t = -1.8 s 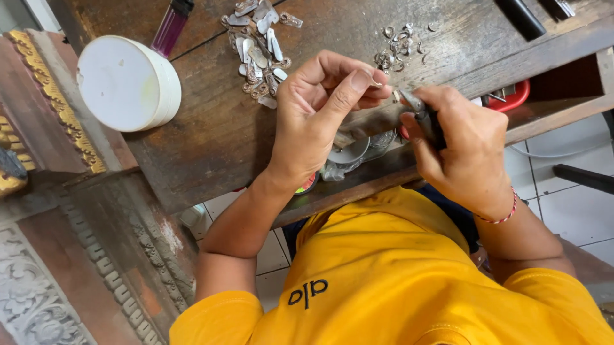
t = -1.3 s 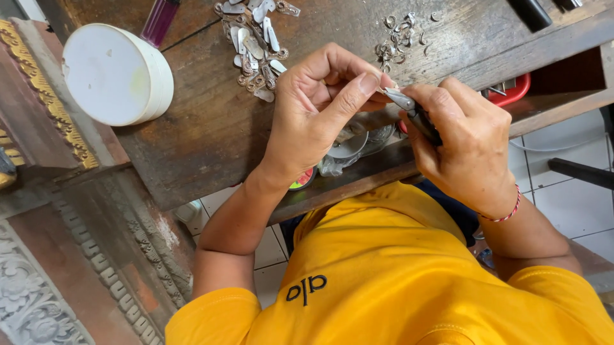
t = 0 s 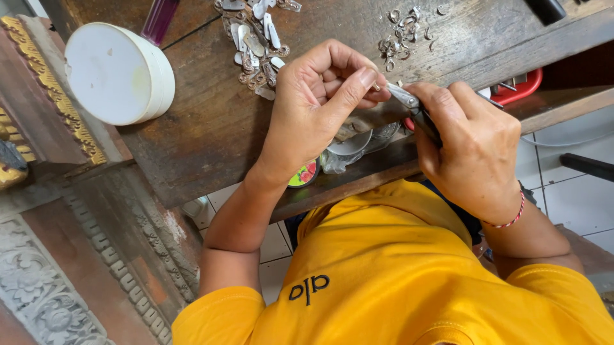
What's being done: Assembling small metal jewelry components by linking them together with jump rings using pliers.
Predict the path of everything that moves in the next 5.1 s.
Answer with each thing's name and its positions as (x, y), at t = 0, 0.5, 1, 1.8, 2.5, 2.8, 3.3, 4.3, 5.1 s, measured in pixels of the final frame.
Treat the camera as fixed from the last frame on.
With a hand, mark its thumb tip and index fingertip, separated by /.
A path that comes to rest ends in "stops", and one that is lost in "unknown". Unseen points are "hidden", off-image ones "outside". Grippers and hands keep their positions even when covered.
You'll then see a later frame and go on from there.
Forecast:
black-handled pliers: (418, 113) (414, 112) (444, 98) (524, 54) (493, 62) (422, 80) (410, 78) (411, 84) (417, 86)
small silver jewelry component: (377, 87) (380, 83) (373, 67) (353, 33) (371, 49) (368, 56) (372, 60) (378, 62) (380, 65)
left hand: (373, 75)/(374, 79) (374, 72)/(378, 75) (365, 64)/(372, 60) (363, 60)/(343, 27) (367, 61)/(367, 42) (369, 64)/(374, 47) (372, 72)/(376, 55) (373, 75)/(377, 59) (374, 77)/(380, 59)
right hand: (420, 111)/(410, 88) (414, 110)/(406, 88) (433, 92)/(433, 74) (484, 38)/(500, 35) (458, 47)/(471, 38) (421, 68)/(414, 38) (416, 71)/(402, 32) (425, 83)/(398, 48) (436, 89)/(400, 51)

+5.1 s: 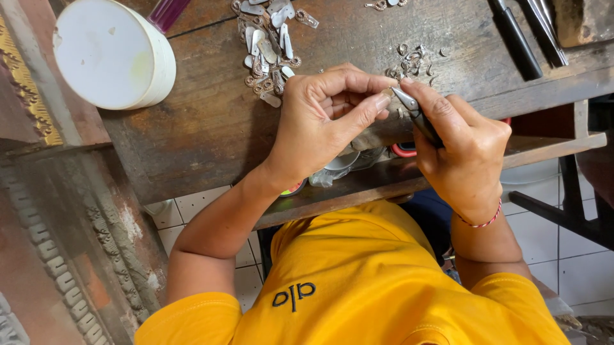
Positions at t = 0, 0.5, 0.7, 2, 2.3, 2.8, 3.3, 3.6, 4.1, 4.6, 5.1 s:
black-handled pliers: (418, 116) (487, 73) (479, 72) (480, 77) (607, 89) (600, 99) (415, 149) (413, 151) (417, 144) (439, 143) (428, 153)
small silver jewelry component: (390, 92) (384, 68) (386, 60) hidden hidden hidden hidden hidden hidden hidden hidden
small silver jewelry component: hidden hidden hidden hidden hidden (404, 99) (391, 106) (398, 114) (402, 112) (425, 105) (413, 114)
left hand: (386, 102)/(393, 86) (376, 81)/(388, 58) (382, 67)/(392, 49) (310, 27)/(309, 13) (307, 33)/(313, 30) (394, 106)/(397, 100) (376, 111)/(372, 121) (380, 119)/(379, 129) (393, 115)/(393, 110) (368, 79)/(388, 73) (415, 137)/(404, 92)
right hand: (433, 121)/(409, 83) (492, 71)/(494, 32) (491, 71)/(488, 36) (481, 75)/(488, 44) (569, 73)/(576, 58) (535, 91)/(554, 93) (390, 166)/(384, 149) (389, 168)/(379, 141) (392, 161)/(383, 142) (410, 160)/(404, 138) (399, 168)/(394, 145)

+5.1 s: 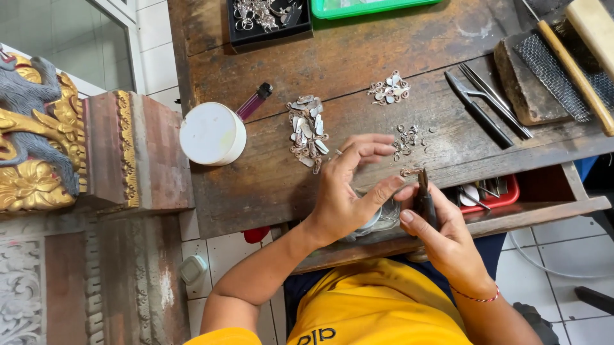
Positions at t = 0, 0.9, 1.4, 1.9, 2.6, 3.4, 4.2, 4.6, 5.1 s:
black-handled pliers: (425, 201) (417, 203) (417, 207) (420, 206) (419, 208) (417, 210) (413, 216) (410, 210) (410, 207)
small silver jewelry component: (410, 172) (407, 175) (407, 180) (409, 181) (407, 181) (402, 180) (397, 185) (395, 175) (397, 176)
left hand: (401, 179)/(393, 152) (398, 175)/(399, 176) (399, 179)/(401, 180) (400, 183)/(403, 183) (396, 182)/(398, 182) (392, 176)/(397, 178) (395, 179)/(396, 181) (392, 173)/(393, 177) (391, 175)/(392, 177)
right hand: (403, 213)/(398, 196) (397, 220)/(389, 201) (399, 222)/(394, 198) (403, 222)/(394, 208) (398, 222)/(391, 209) (397, 225)/(389, 213) (398, 229)/(386, 217) (393, 223)/(384, 221) (392, 221)/(387, 221)

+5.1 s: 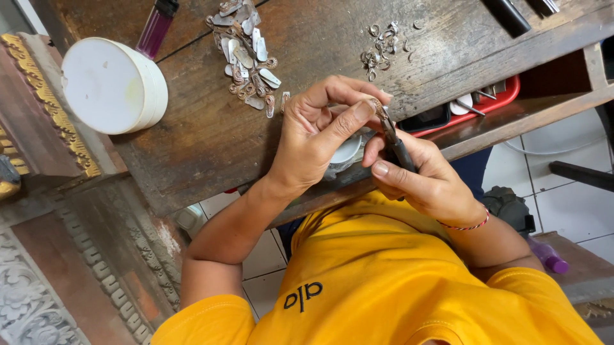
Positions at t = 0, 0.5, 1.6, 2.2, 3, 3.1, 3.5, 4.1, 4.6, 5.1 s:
black-handled pliers: (395, 144) (393, 141) (393, 131) (391, 120) (402, 125) (402, 125) (399, 124) (398, 125) (398, 125) (407, 125)
small silver jewelry component: (375, 105) (376, 105) (372, 98) (370, 88) (377, 98) (377, 100) (376, 99) (374, 99) (374, 98) (381, 101)
left hand: (365, 108)/(367, 111) (368, 110)/(370, 112) (362, 100)/(364, 105) (363, 86)/(367, 92) (370, 104)/(378, 92) (370, 106)/(378, 93) (371, 104)/(380, 94) (370, 106)/(378, 94) (368, 103)/(377, 91) (375, 110)/(383, 99)
right hand: (374, 166)/(368, 165) (371, 164)/(362, 160) (369, 153)/(362, 150) (372, 144)/(366, 140) (401, 121)/(392, 90) (402, 120)/(393, 90) (399, 123)/(393, 94) (401, 130)/(388, 98) (399, 126)/(389, 99) (405, 124)/(396, 99)

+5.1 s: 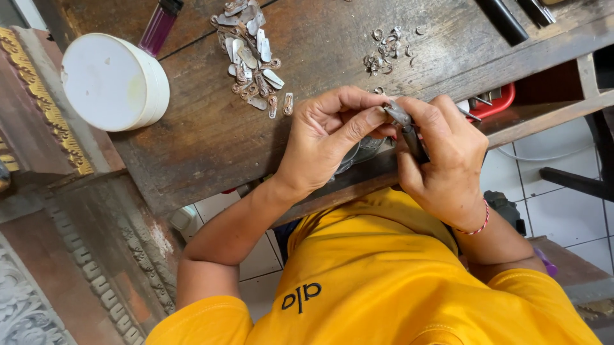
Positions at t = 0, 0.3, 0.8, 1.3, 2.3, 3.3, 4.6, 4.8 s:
left hand: (379, 116)/(387, 105) (378, 118)/(386, 105) (376, 111)/(384, 101) (380, 113)/(388, 103) (374, 111)/(375, 102) stops
right hand: (408, 130)/(399, 105) (409, 139)/(398, 110) (413, 143)/(400, 108) (414, 143)/(400, 109) (411, 138)/(398, 105) (408, 140)/(393, 108) (379, 155)/(376, 145) (379, 157)/(376, 147)

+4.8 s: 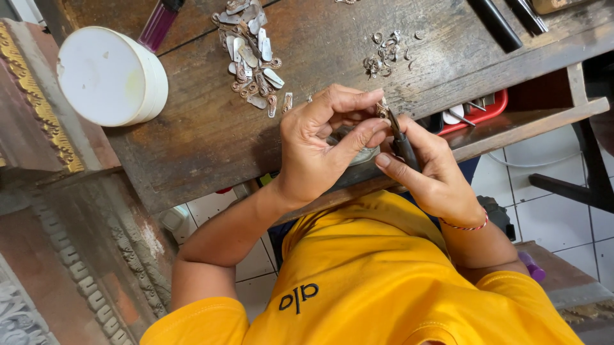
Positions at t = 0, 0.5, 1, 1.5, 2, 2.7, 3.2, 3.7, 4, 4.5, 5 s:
black-handled pliers: (401, 141) (399, 139) (402, 139) (400, 139) (400, 141) (397, 141) (393, 140) (395, 137) (393, 137) (395, 133) (389, 130)
small silver jewelry component: (382, 109) (380, 103) (381, 109) (381, 110) (384, 115) (382, 113) (380, 109) (379, 106) (379, 104) (353, 93) (359, 99)
left hand: (379, 123)/(377, 97) (375, 114)/(380, 90) (379, 118)/(385, 92) (379, 118)/(383, 92) (383, 124)/(384, 100) (383, 125)/(382, 100) (382, 124)/(373, 103) (380, 123)/(371, 100) (381, 122)/(372, 96) (343, 85)/(358, 93) (350, 90)/(363, 100)
right hand: (377, 156)/(374, 147) (378, 153)/(374, 146) (381, 156)/(379, 154) (380, 157)/(377, 155) (380, 159)/(374, 155) (377, 159)/(371, 154) (376, 158)/(364, 152) (372, 152)/(367, 148) (369, 150)/(363, 144) (384, 131)/(382, 105) (385, 129)/(378, 99)

